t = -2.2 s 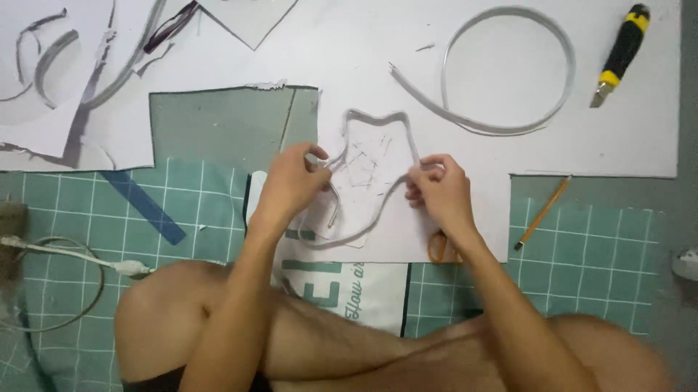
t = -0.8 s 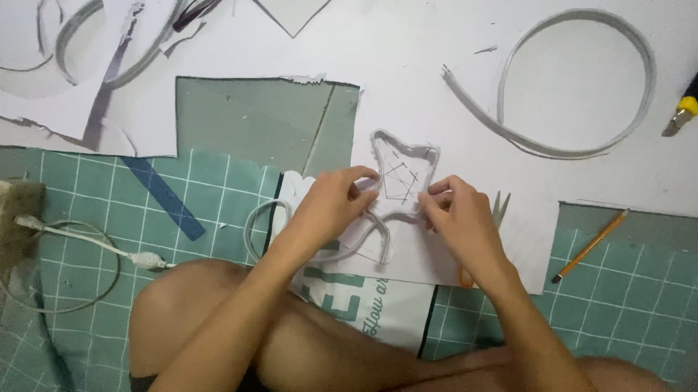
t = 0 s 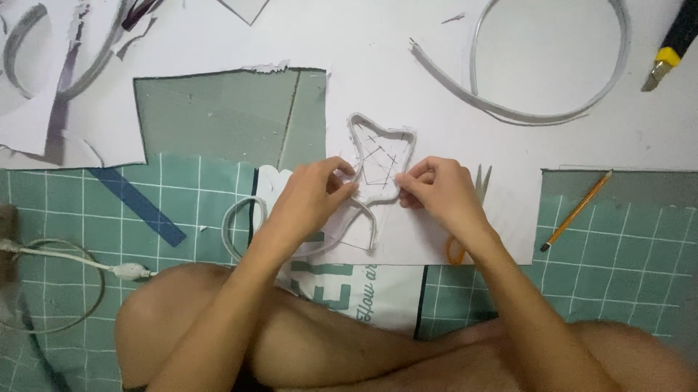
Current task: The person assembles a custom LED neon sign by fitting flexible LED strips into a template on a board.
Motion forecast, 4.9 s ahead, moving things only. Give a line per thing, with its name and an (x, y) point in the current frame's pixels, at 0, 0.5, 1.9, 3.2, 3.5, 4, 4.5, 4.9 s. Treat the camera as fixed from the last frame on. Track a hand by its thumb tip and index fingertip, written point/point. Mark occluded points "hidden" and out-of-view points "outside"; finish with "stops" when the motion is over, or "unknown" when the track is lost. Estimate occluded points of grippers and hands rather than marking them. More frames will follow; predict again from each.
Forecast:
white LED strip bent into a star: (384, 201) (387, 198) (393, 209) (400, 203) (400, 199) (401, 195) stops
left hand: (353, 189)/(351, 174) (353, 188)/(347, 173) (356, 201)/(354, 172) (350, 197)/(344, 185) (357, 191)/(349, 180) (356, 192)/(346, 183) (359, 205)/(364, 184) (339, 177)/(337, 142)
right hand: (398, 179)/(407, 183) (398, 178)/(407, 179) (419, 190)/(418, 195) (418, 188)/(423, 191) (414, 180)/(423, 175) (417, 182)/(427, 174) (415, 181)/(427, 168) (425, 174)/(433, 169)

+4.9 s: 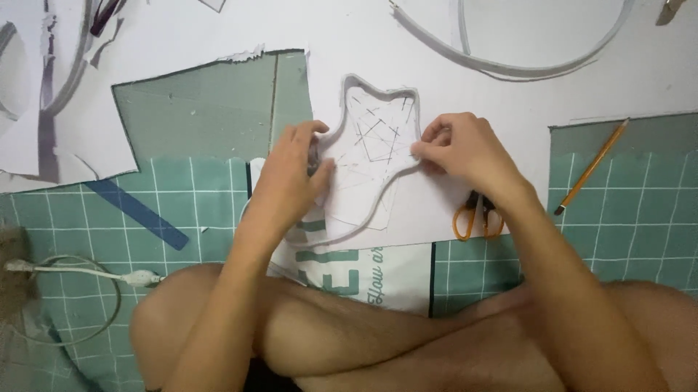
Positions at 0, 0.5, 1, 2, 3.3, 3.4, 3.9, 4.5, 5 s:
paper star template with pencil lines: (377, 154) (377, 154) (377, 154) (377, 154) (377, 154) (377, 154) (372, 142) (351, 140) (351, 140)
left hand: (329, 165)/(324, 129) (325, 151)/(329, 144) (341, 163)/(332, 152) (346, 173)/(342, 165) (354, 180)/(351, 169) (352, 181)/(351, 169) (347, 177)/(345, 164) (350, 172)/(335, 155) (320, 146)/(323, 132)
right hand: (418, 152)/(427, 146) (421, 157)/(430, 146) (412, 160)/(417, 154) (403, 149)/(415, 141) (417, 167)/(423, 159) (412, 164)/(420, 157) (393, 147)/(401, 143) (395, 150)/(405, 128) (409, 148)/(414, 147)

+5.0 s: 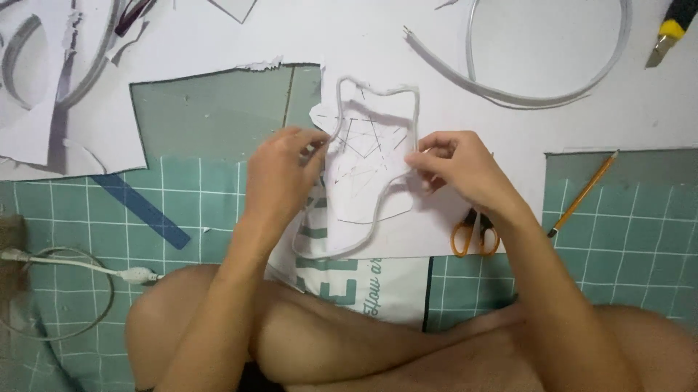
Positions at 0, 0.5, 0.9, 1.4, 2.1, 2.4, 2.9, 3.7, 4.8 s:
white LED strip bent into a star: (393, 182) (406, 136) (416, 162) (476, 146) (507, 132) (518, 140) (509, 141) (492, 165) (437, 166)
left hand: (322, 152)/(325, 138) (363, 196)/(346, 119) (357, 203)/(369, 191) (300, 200)/(290, 166) (354, 148)/(366, 148) (362, 167)/(360, 166) (328, 180)/(332, 161) (319, 159)/(324, 153) (358, 162)/(348, 147)
right hand: (409, 158)/(414, 157) (378, 163)/(379, 167) (418, 141)/(427, 120) (555, 93)/(569, 53) (671, 90)/(641, 77) (586, 87)/(598, 45) (572, 82)/(582, 40) (528, 102)/(505, 66) (432, 197)/(430, 215)

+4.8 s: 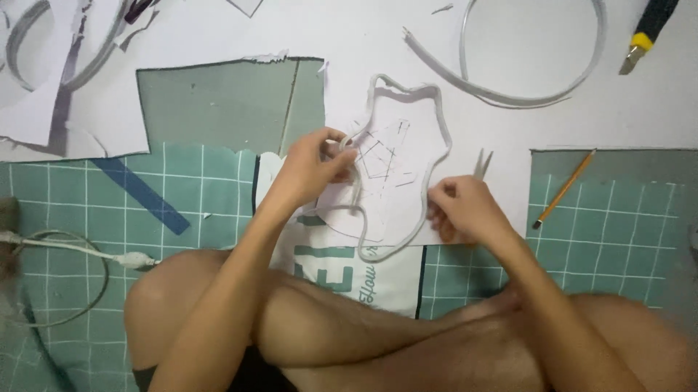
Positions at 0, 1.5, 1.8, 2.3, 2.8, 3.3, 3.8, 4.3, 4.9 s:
white LED strip bent into a star: (434, 166) (364, 174) (357, 173) (356, 176) (357, 188) (365, 196) (371, 190) (372, 189) (389, 168)
left hand: (361, 159)/(351, 145) (309, 196)/(316, 159) (315, 185)/(302, 177) (317, 192)/(304, 188) (304, 203)/(304, 169) (313, 206)/(295, 198) (324, 182)/(317, 164) (313, 155)/(309, 145) (302, 137)/(300, 127)
right hand: (428, 195)/(426, 212) (349, 207)/(354, 197) (349, 208)/(355, 204) (348, 213)/(352, 215) (346, 221)/(355, 233) (346, 227)/(355, 241) (351, 213)/(356, 227) (352, 216)/(359, 229) (398, 201)/(405, 204)

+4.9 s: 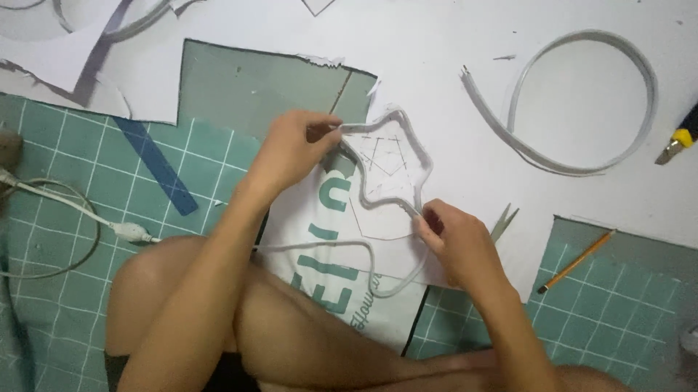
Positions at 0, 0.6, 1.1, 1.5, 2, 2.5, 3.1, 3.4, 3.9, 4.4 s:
white LED strip bent into a star: (419, 187) (417, 182) (418, 182) (423, 182) (433, 184) (431, 181) (428, 178) (427, 176) (425, 175) (423, 192)
left hand: (338, 136)/(336, 124) (342, 142)/(340, 136) (340, 144)/(339, 131) (345, 153)/(347, 127) (355, 154)/(358, 115) (377, 174)/(365, 150) (383, 147)/(357, 102) (375, 151)/(359, 106) (366, 143)/(349, 108) (372, 133)/(365, 112)
right hand: (420, 222)/(424, 225) (406, 214)/(418, 194) (407, 212)/(446, 158) (413, 216)/(444, 155) (426, 216)/(458, 155) (424, 215)/(455, 154) (417, 207)/(448, 160) (413, 205)/(449, 157) (411, 204)/(449, 153) (405, 219)/(444, 160)

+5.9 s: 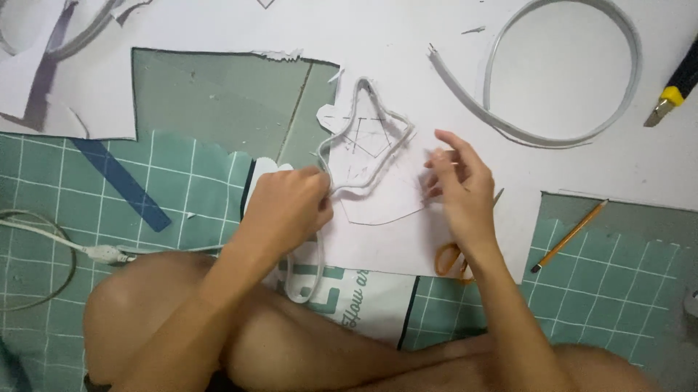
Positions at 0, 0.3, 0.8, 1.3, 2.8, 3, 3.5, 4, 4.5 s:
white LED strip bent into a star: (365, 191) (395, 196) (397, 195) (393, 193) (406, 191) (406, 189) (384, 176) (391, 162) (377, 177)
left hand: (322, 198)/(321, 198) (353, 211)/(351, 204) (361, 208)/(363, 178) (364, 195)/(358, 156) (373, 193)/(368, 178) (379, 195)/(375, 168) (359, 153)/(376, 153) (350, 156)/(378, 151) (353, 151)/(380, 150)
right hand: (437, 151)/(436, 135) (411, 166)/(421, 140) (433, 162)/(426, 143) (423, 163)/(420, 142) (433, 156)/(416, 144) (437, 156)/(417, 143) (418, 165)/(404, 152) (433, 155)/(421, 135) (411, 170)/(403, 161)

